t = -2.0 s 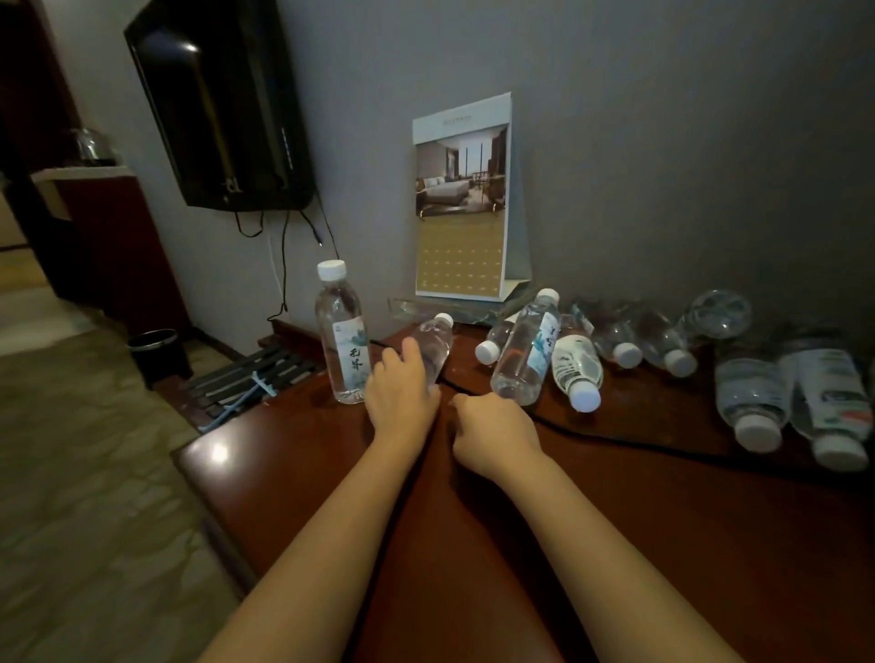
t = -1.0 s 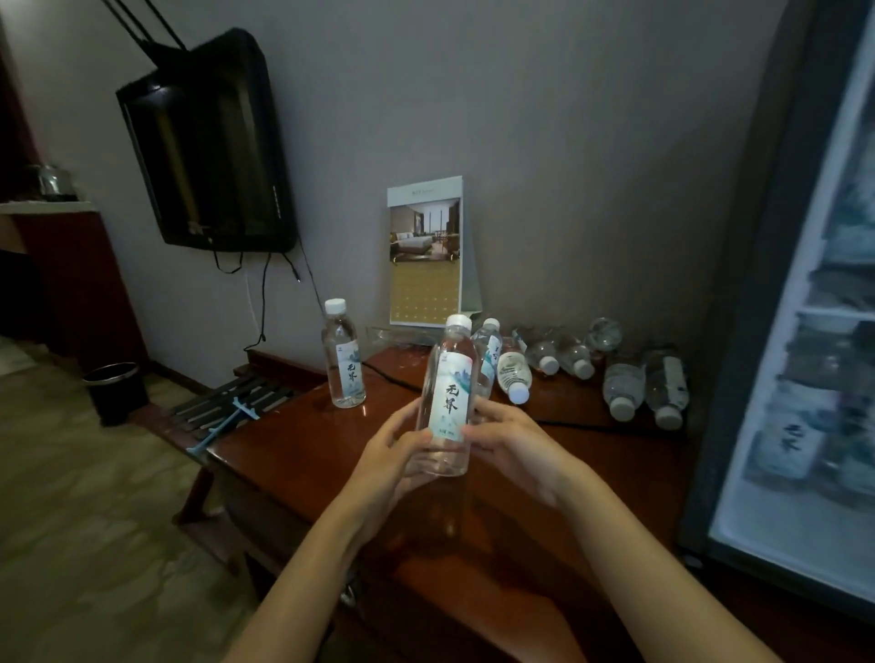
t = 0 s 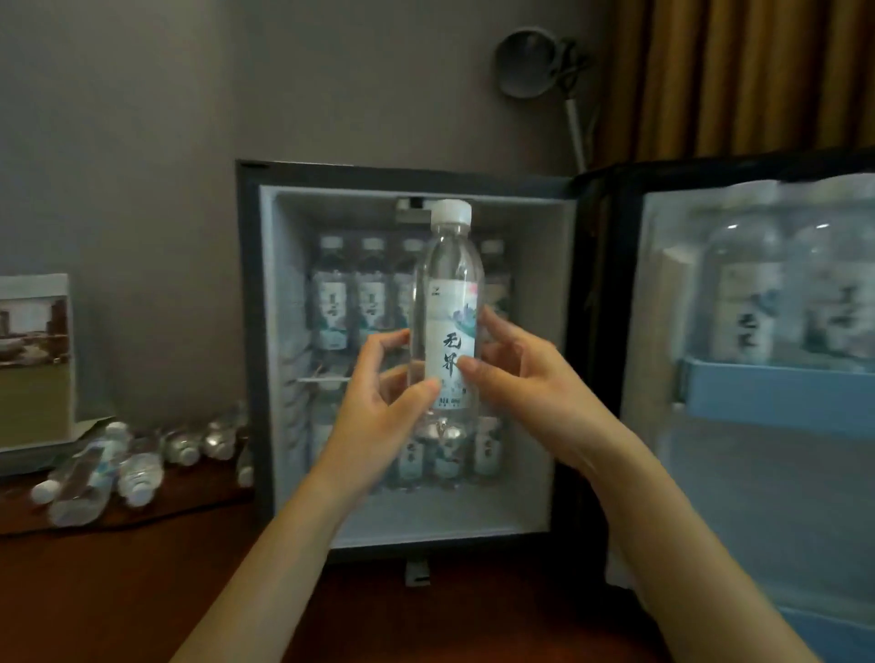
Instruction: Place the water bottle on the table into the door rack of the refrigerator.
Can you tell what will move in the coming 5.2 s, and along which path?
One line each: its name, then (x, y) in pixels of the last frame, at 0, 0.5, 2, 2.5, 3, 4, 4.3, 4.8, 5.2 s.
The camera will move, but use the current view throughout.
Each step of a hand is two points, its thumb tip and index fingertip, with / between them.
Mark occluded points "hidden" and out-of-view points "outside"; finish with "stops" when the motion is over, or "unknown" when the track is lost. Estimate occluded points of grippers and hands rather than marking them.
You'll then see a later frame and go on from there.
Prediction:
clear water bottle with white cap: (447, 321) outside outside hidden hidden hidden hidden hidden outside
clear water bottle with white cap: outside outside outside outside outside outside outside (227, 404) (484, 252)
left hand: (438, 378)/(428, 337) outside (755, 226)/(766, 185) (278, 426)/(288, 400) outside outside outside/(4, 586) (208, 412)/(249, 424) (462, 283)/(494, 293)
right hand: (459, 364)/(446, 310) outside outside (325, 397)/(325, 408) outside outside outside (240, 417)/(232, 406) (485, 277)/(474, 260)

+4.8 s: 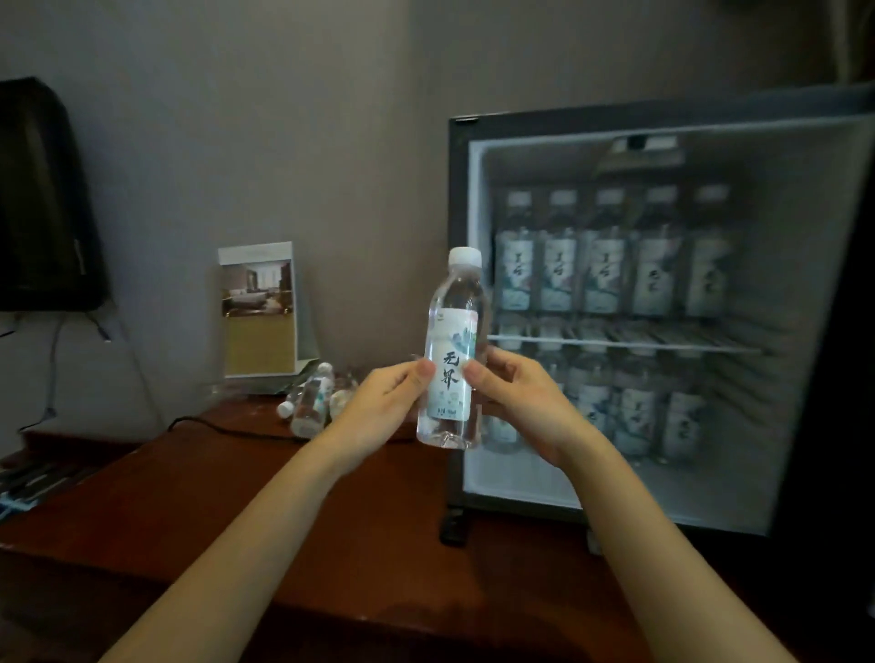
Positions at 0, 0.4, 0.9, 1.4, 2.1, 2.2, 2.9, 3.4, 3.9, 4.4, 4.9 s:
clear water bottle with white cap: (454, 350) (798, 182) hidden hidden hidden hidden hidden hidden hidden hidden hidden
clear water bottle with white cap: (313, 401) (313, 401) (313, 401) (313, 401) (313, 401) (313, 401) (313, 401) (313, 401) (313, 401) (318, 393) (332, 380)
left hand: (435, 356)/(464, 371) (771, 220)/(802, 234) unknown
right hand: (459, 364)/(445, 354) (790, 214)/(761, 196) unknown

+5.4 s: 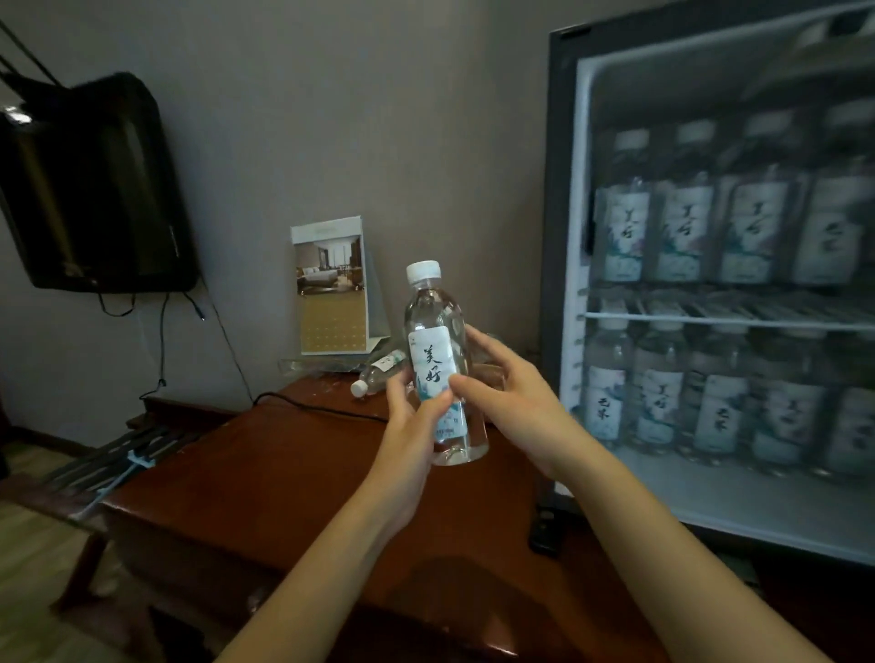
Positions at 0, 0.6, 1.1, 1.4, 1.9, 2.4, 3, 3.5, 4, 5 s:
clear water bottle with white cap: (443, 365) outside hidden hidden outside outside stops
clear water bottle with white cap: (421, 386) (421, 386) (421, 386) (421, 386) (421, 386) (421, 386) (421, 386) (416, 380) (417, 375) (444, 462)
left hand: (450, 387)/(430, 353) outside unknown
right hand: (450, 379)/(455, 319) outside unknown

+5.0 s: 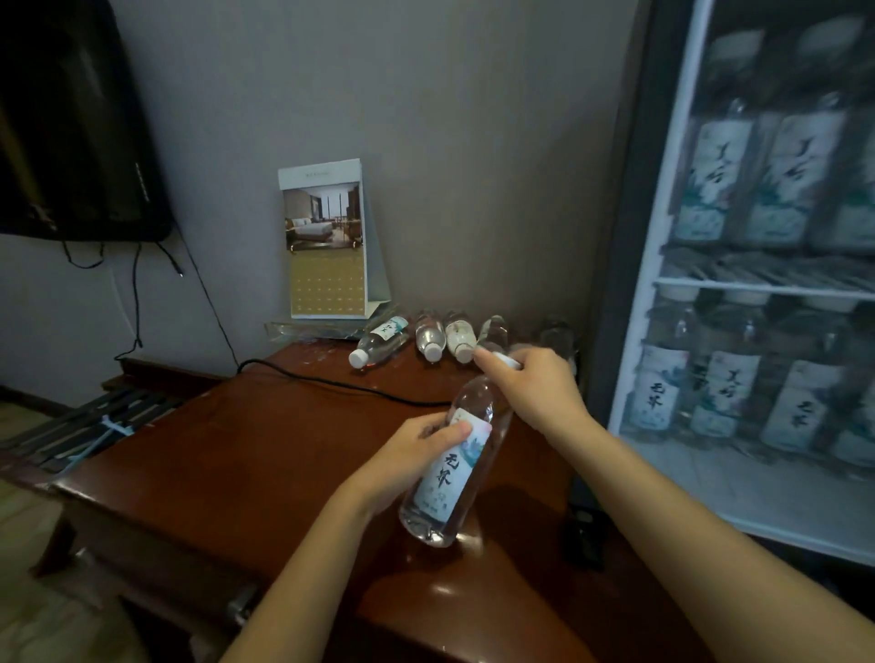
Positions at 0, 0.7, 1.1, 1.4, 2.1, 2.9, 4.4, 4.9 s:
clear water bottle with white cap: (461, 451) outside hidden hidden hidden hidden hidden hidden
clear water bottle with white cap: hidden hidden hidden hidden hidden hidden (525, 362) (503, 366)
left hand: (470, 427)/(484, 436) outside unknown
right hand: (472, 343)/(496, 385) outside unknown

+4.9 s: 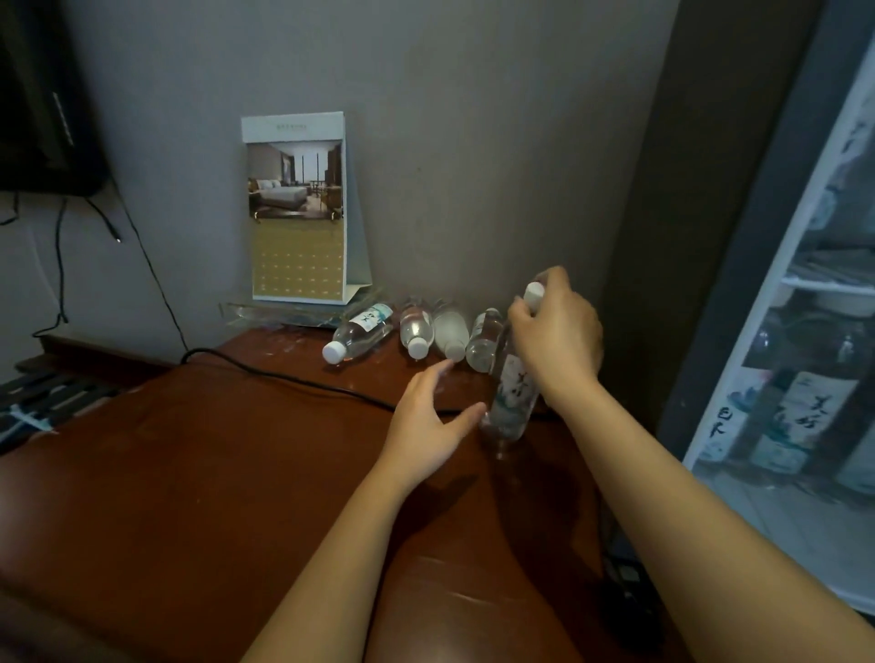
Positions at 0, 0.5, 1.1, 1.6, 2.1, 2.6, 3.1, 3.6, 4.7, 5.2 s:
clear water bottle with white cap: (517, 372) (503, 416) (534, 494) hidden hidden hidden hidden hidden hidden hidden
left hand: (483, 405)/(459, 354) (506, 450)/(504, 410) (548, 527)/(537, 469) unknown
right hand: (522, 293)/(537, 284) (467, 323)/(495, 310) (526, 569)/(541, 452) unknown

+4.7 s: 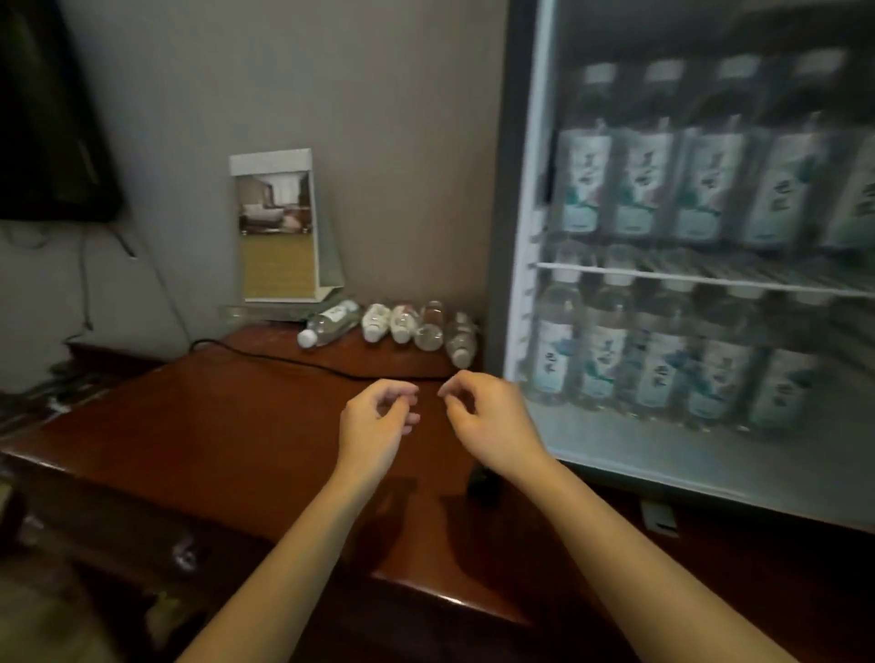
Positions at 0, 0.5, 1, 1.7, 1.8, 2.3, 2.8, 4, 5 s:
clear water bottle with white cap: (331, 323) (326, 317) (319, 319) (323, 312) (335, 324) (671, 427) hidden hidden hidden
left hand: (401, 396)/(419, 391) (310, 336)/(292, 331) (292, 317)/(284, 316) (307, 208)/(305, 199) (334, 205)/(334, 197) (700, 241)/(710, 240) unknown
right hand: (447, 394)/(434, 391) (365, 348)/(358, 344) (360, 347)/(354, 341) (301, 382)/(319, 331) (302, 390)/(324, 333) (598, 505)/(620, 417) unknown

